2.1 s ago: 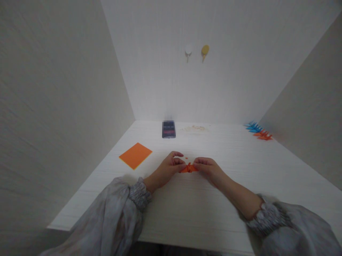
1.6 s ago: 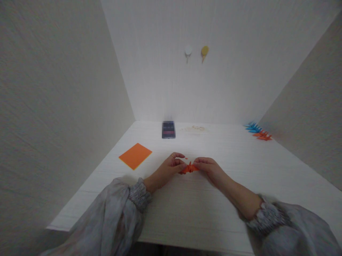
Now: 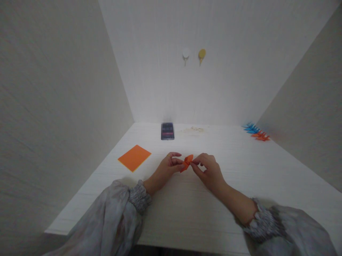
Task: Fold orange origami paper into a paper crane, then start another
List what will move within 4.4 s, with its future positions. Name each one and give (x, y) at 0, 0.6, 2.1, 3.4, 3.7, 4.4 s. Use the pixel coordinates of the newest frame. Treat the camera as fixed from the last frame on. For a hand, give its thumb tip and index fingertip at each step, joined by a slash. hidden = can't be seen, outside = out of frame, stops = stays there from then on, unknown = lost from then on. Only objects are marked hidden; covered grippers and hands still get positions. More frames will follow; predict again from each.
orange paper crane: (188, 161) (189, 160) (271, 143) stops
left hand: (186, 165)/(181, 156) (188, 169)/(182, 158) (197, 165)/(192, 161) stops
right hand: (193, 164)/(194, 166) (194, 162)/(195, 165) (274, 145)/(277, 144) unknown

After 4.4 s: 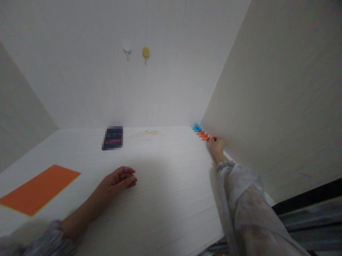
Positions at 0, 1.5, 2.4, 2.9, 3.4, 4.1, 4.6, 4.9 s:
orange origami paper sheet: (43, 188) (43, 188) (43, 188) (39, 188) (44, 187) (109, 178) (119, 181) (123, 179)
left hand: (137, 177)/(135, 173) (94, 180)/(96, 172) (60, 184)/(67, 181) (58, 184)/(67, 181) (58, 180)/(65, 181) (113, 194)/(118, 184) (111, 194)/(117, 194) (108, 188)/(115, 182)
right hand: (210, 137)/(212, 135) (109, 182)/(107, 187) (109, 185)/(108, 189) (109, 186)/(107, 191) (108, 186)/(106, 191) (114, 192)/(108, 192) (128, 185)/(128, 190) (127, 149)/(126, 150)

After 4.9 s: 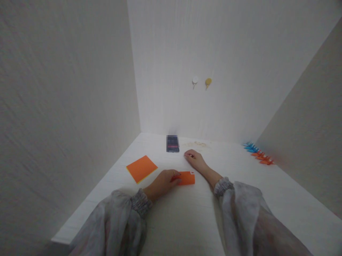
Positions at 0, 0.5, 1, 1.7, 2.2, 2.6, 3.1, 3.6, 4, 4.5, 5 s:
orange origami paper sheet: (184, 178) (181, 178) (183, 179) (188, 185) (189, 178) (190, 177) (189, 177) (189, 177) (189, 177) (189, 173) (189, 173)
left hand: (180, 180)/(182, 178) (179, 179)/(179, 176) (179, 179)/(179, 178) (183, 184)/(183, 181) (186, 177)/(182, 165) (185, 172)/(183, 173) (185, 171)/(182, 173) (185, 171)/(182, 172) (184, 170)/(181, 172) (181, 168)/(179, 168) (181, 168)/(179, 168)
right hand: (187, 155)/(185, 156) (179, 148)/(177, 145) (183, 158)/(182, 161) (188, 190)/(191, 182) (193, 179)/(192, 180) (193, 177)/(193, 180) (193, 176)/(192, 180) (194, 176)/(192, 181) (194, 175)/(193, 178) (198, 172)/(197, 173) (199, 172)/(199, 172)

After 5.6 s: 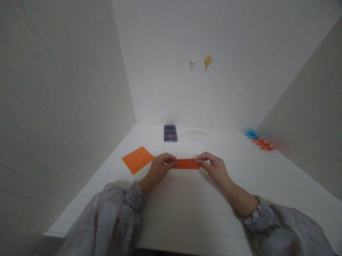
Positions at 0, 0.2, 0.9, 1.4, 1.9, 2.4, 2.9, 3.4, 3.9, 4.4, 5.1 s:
orange origami paper sheet: (185, 164) (183, 164) (189, 178) (191, 178) (190, 178) (191, 179) (191, 179) (184, 165) (183, 173) (186, 174) (186, 174)
left hand: (179, 161)/(176, 162) (177, 158)/(176, 159) (186, 166)/(184, 168) (185, 165)/(185, 166) (185, 165)/(184, 166) (185, 165)/(185, 166) (184, 164)/(184, 165) (178, 167)/(179, 167) (179, 180)/(180, 181) stops
right hand: (196, 160)/(197, 162) (195, 162)/(196, 165) (189, 168)/(186, 170) (190, 167)/(187, 170) (190, 167)/(188, 170) (189, 167)/(187, 170) (189, 168)/(188, 170) (191, 168)/(189, 168) (186, 178)/(187, 180) (196, 178)/(192, 180) (196, 178)/(193, 182)

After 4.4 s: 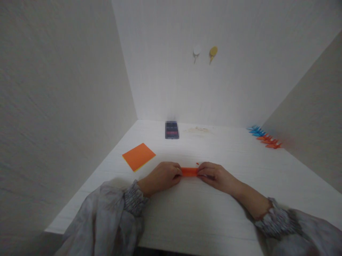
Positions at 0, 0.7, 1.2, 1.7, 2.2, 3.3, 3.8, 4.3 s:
left hand: (181, 177)/(183, 179) (180, 177)/(182, 180) (181, 176)/(181, 180) (181, 174)/(182, 176) (182, 170)/(184, 172) unknown
right hand: (200, 177)/(196, 179) (200, 177)/(197, 180) (201, 178)/(197, 180) (200, 174)/(198, 176) (202, 170)/(201, 173) (201, 184)/(200, 188) (201, 185)/(198, 191) (204, 187)/(200, 192)

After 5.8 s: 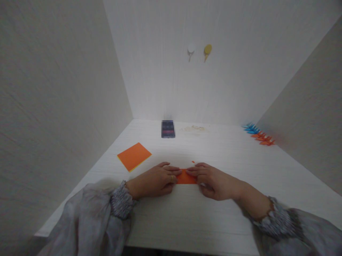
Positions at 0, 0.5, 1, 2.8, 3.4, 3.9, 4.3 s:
right hand: (204, 188)/(196, 190) (203, 188)/(194, 186) (192, 190)/(187, 182) (194, 196)/(186, 177) (202, 189)/(192, 172) (206, 180)/(207, 177) (194, 177)/(186, 173)

